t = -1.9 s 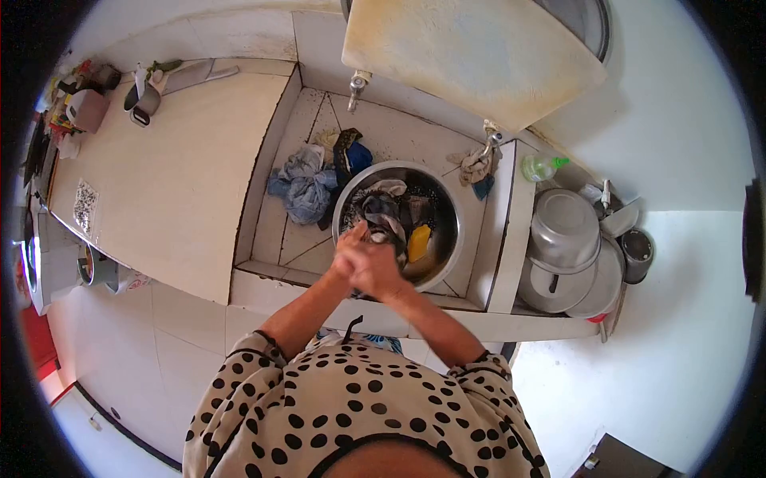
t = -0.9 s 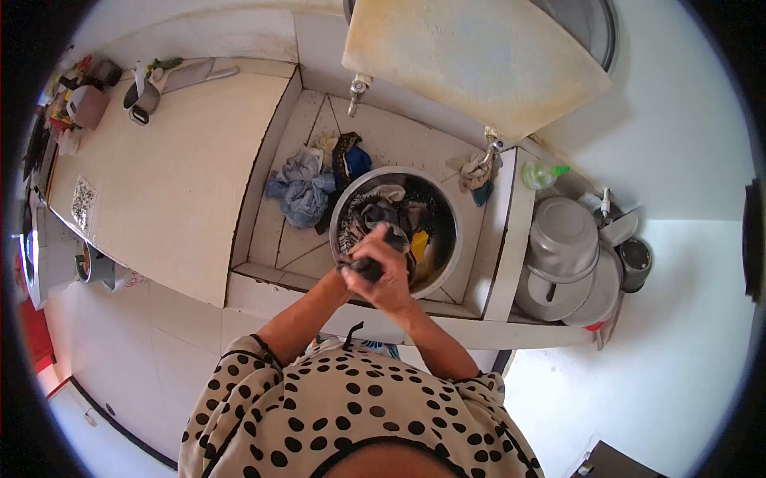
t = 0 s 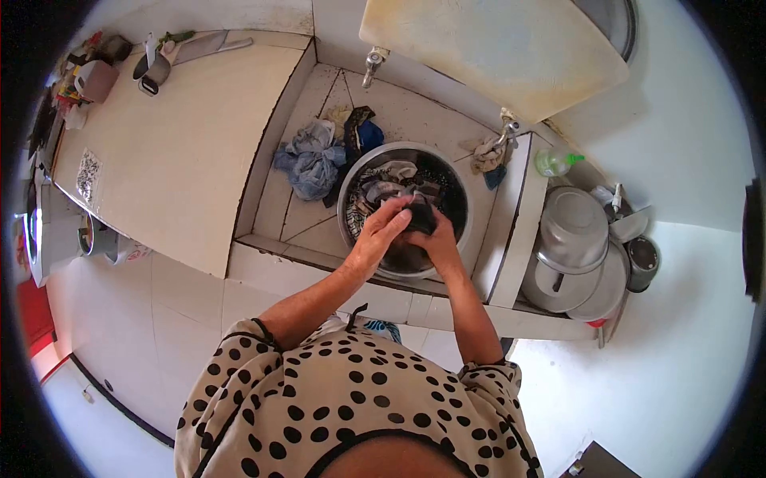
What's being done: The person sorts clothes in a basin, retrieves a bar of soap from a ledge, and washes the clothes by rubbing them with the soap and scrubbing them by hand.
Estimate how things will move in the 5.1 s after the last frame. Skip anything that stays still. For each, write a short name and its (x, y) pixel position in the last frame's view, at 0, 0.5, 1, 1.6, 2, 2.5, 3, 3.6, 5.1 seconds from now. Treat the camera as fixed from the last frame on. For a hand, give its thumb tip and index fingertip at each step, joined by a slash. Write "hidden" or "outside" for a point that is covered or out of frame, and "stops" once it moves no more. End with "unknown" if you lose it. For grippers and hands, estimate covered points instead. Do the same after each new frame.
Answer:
dark plaid garment: (413, 225) (397, 229) (403, 231) (432, 171) (428, 104) (404, 109) (404, 109) (404, 109) (401, 103)
black-and-white patterned garment with pale waistband: (365, 201) (365, 201) (365, 201) (365, 201) (365, 201) (362, 202) (370, 212) (400, 221) (376, 222)
left hand: (408, 211)/(412, 206) (380, 214)/(389, 210) (382, 191)/(398, 206) (264, 188)/(267, 180) (261, 186)/(262, 184) stops
right hand: (404, 234)/(410, 205) (402, 225)/(407, 207) (440, 225)/(420, 212) (469, 173)/(450, 156) (453, 107)/(445, 108) (365, 204)/(373, 183) (414, 215)/(413, 205) (445, 242)/(448, 219) (429, 107)/(447, 102)

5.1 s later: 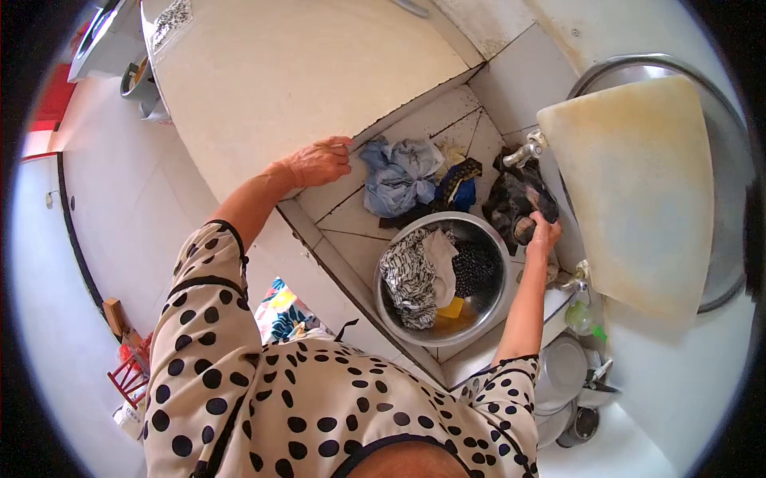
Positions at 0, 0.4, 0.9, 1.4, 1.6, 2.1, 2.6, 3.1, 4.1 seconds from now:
dark plaid garment: (518, 198) (531, 261) (461, 287) (287, 120) (299, 123) (302, 135) (302, 129) (319, 156) (435, 182)
black-and-white patterned garment with pale waistband: (415, 275) (415, 275) (415, 275) (415, 275) (415, 275) (415, 275) (421, 275) (450, 307) (423, 297)
left hand: (338, 174)/(340, 173) (337, 175)/(336, 174) (418, 208)/(418, 152) (297, 94)/(312, 90) (273, 125)/(267, 108) (333, 157)/(344, 138) (368, 164)/(392, 152) (336, 89)/(336, 83) (420, 293)/(440, 283)
right hand: (534, 214)/(549, 217) (560, 283)/(567, 257) (568, 382)/(607, 283) (324, 147)/(351, 115) (313, 171)/(343, 143) (367, 237)/(380, 215) (402, 293)/(421, 286) (446, 345)/(458, 344) (440, 300)/(446, 292)

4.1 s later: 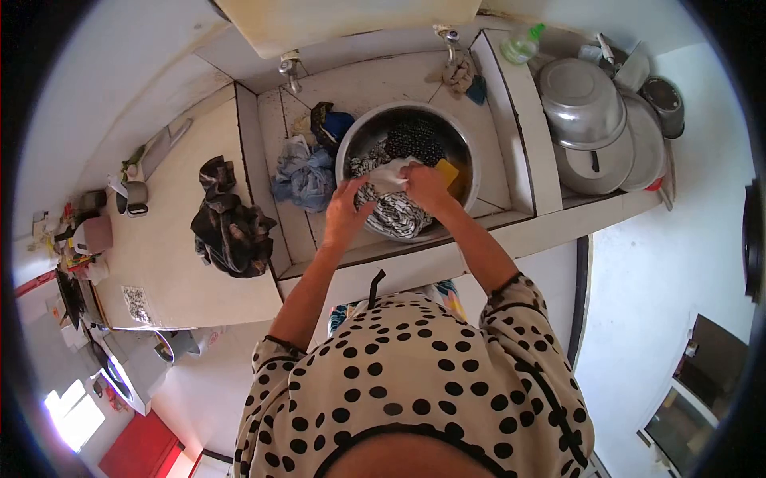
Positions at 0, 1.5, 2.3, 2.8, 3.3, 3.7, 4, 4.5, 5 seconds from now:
black-and-white patterned garment with pale waistband: (393, 200) (279, 181) (253, 247) (250, 256) (380, 205) (413, 171) (402, 208) (410, 192) (384, 178)
yellow soap bar: (445, 172) (426, 184) (441, 213) (466, 194) (450, 225) (525, 185) (475, 202) (467, 174) (454, 204)
tan cloth: (407, 202) (407, 202) (401, 201) (379, 163) hidden hidden hidden (400, 220) (400, 220)
left hand: (371, 202)/(367, 181) (162, 242)/(146, 227) (149, 290)/(137, 274) (150, 296)/(146, 277) (372, 309)/(351, 260) (398, 117)/(386, 93) (428, 198)/(434, 186) (378, 176)/(382, 165) (343, 135)/(339, 130)
right hand: (408, 184)/(404, 176) (435, 205)/(423, 174) (415, 206)/(417, 204) (439, 176)/(444, 165) (421, 217)/(398, 148) (506, 163)/(499, 133) (452, 194)/(442, 167) (452, 173)/(443, 156) (425, 205)/(404, 179)

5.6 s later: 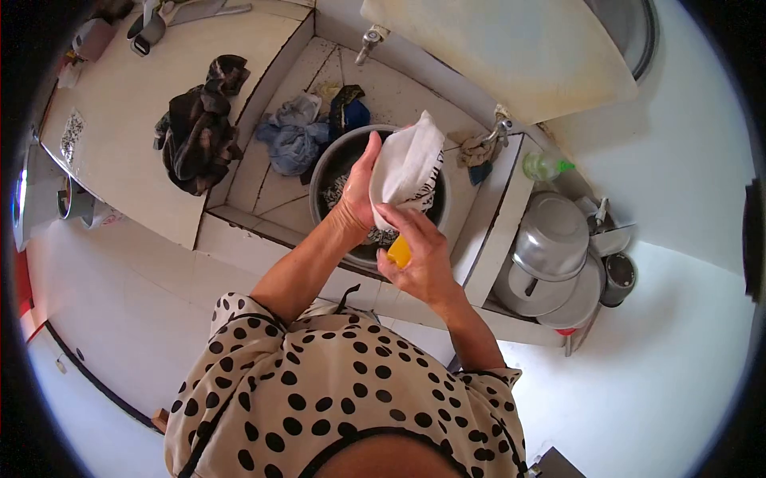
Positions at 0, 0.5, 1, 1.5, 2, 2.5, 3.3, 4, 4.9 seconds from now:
black-and-white patterned garment with pale waistband: (405, 177) (428, 217) (389, 192) (388, 186) (387, 186) (392, 184) (395, 193) (401, 187) (391, 213)
yellow soap bar: (401, 250) (508, 258) (445, 207) (406, 243) (374, 272) (375, 254) (376, 219) (375, 207) (451, 191)
left hand: (372, 132)/(418, 136) (377, 203)/(379, 188) (346, 197)/(353, 204) (350, 215)/(358, 221) (359, 213)/(368, 219) (379, 189)/(387, 179) (387, 188)/(391, 177) (361, 170)/(388, 182) (378, 167)/(423, 180)
right hand: (383, 253)/(381, 212) (511, 241)/(511, 218) (431, 175)/(432, 164) (359, 241)/(365, 228) (360, 239)/(367, 233) (350, 233)/(354, 227) (320, 221)/(327, 209) (357, 203)/(372, 189) (393, 168)/(399, 150)

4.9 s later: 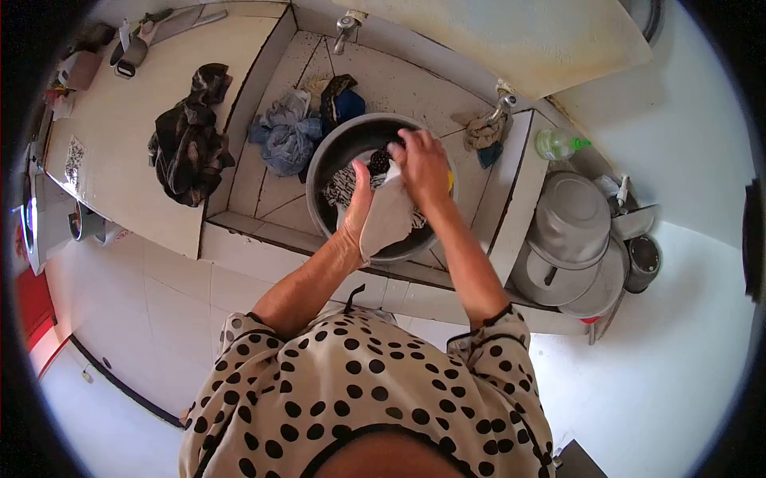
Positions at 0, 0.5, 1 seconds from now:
black-and-white patterned garment with pale waistband: (383, 209) (386, 198) (384, 185)
yellow soap bar: (449, 180) (433, 202) (368, 237)
left hand: (362, 162)/(416, 170) (344, 152)/(406, 165) (344, 142)/(373, 153)
right hand: (382, 160)/(388, 140) (410, 149)/(418, 146) (350, 228)/(358, 222)

